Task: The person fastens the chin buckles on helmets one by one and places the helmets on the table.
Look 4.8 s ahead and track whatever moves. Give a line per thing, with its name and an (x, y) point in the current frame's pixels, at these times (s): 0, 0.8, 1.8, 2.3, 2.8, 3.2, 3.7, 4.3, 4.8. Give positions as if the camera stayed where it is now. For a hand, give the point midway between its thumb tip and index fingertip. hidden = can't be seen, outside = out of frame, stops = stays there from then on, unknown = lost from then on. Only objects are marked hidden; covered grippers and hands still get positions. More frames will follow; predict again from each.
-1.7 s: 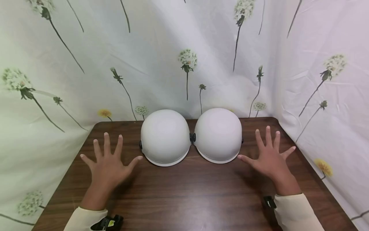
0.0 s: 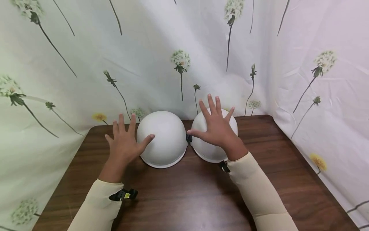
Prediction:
left hand: (135, 124) (140, 125) (146, 130) (147, 130) (146, 130) (145, 129) (139, 129) (136, 130) (135, 131)
right hand: (186, 116) (166, 125) (163, 135) (162, 136) (161, 136) (157, 137) (153, 138) stops

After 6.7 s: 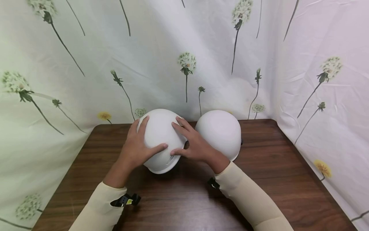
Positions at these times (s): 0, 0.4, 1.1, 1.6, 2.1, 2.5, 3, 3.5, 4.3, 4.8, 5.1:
white helmet with chin strap: (163, 140) (162, 139) (160, 139) (157, 139) (155, 139) (156, 140) (160, 143) (157, 144) (152, 146) (150, 150) (157, 150)
left hand: (150, 130) (146, 130) (140, 134) (138, 134) (149, 127) (149, 130) (140, 131) (133, 137) (122, 138) (126, 143) (133, 144)
right hand: (165, 138) (164, 138) (163, 136) (162, 138) (159, 139) (158, 143) (161, 144) (169, 143) (176, 144) stops

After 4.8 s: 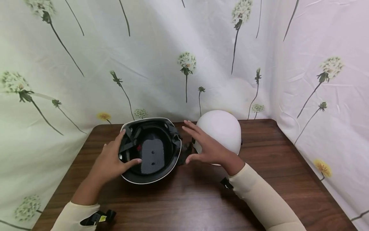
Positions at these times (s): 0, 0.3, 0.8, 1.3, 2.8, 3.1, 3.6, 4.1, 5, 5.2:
white helmet with chin strap: (150, 150) (157, 151) stops
left hand: (126, 143) (133, 145) (137, 140) (143, 141) (141, 136) (139, 135) (140, 134) (137, 132) (135, 133) (136, 135)
right hand: (177, 143) (178, 143) (180, 141) (182, 140) (180, 141) (181, 139) (181, 137) (182, 136) (179, 140) (177, 142)

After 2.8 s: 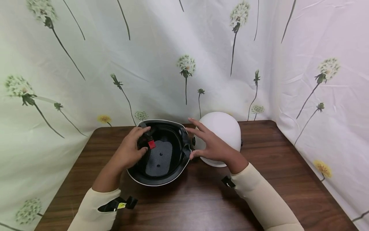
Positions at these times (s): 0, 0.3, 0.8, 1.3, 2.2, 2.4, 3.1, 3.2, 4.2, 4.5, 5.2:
left hand: (142, 138) (140, 137) (140, 135) (138, 134) (136, 135) (136, 137) (134, 136) (133, 136) (136, 136) (137, 133) (140, 133)
right hand: (180, 142) (181, 140) (181, 139) (182, 138) (179, 142) (177, 144) (174, 140) (176, 138) (186, 133) (187, 133) (182, 144)

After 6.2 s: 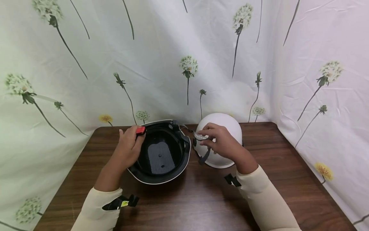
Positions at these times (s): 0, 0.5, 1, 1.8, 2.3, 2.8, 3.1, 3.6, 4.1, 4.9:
left hand: (138, 133) (138, 132) (138, 132) (139, 134) (142, 134) (144, 136) (144, 138) (144, 138) (144, 137) (146, 140)
right hand: (191, 139) (193, 133) (191, 137) (187, 136) (179, 130) (169, 136) (163, 136) (155, 138) stops

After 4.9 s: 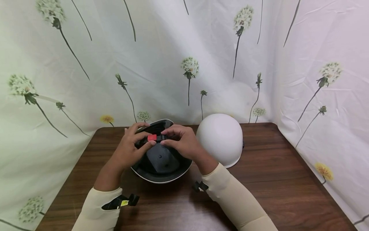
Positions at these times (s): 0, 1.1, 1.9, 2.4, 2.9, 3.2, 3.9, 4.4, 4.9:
left hand: (148, 141) (149, 143) (148, 140) (148, 142) (142, 143) (139, 142) (140, 148) (141, 149) (142, 151)
right hand: (154, 138) (152, 141) (158, 136) (164, 135) (170, 136) stops

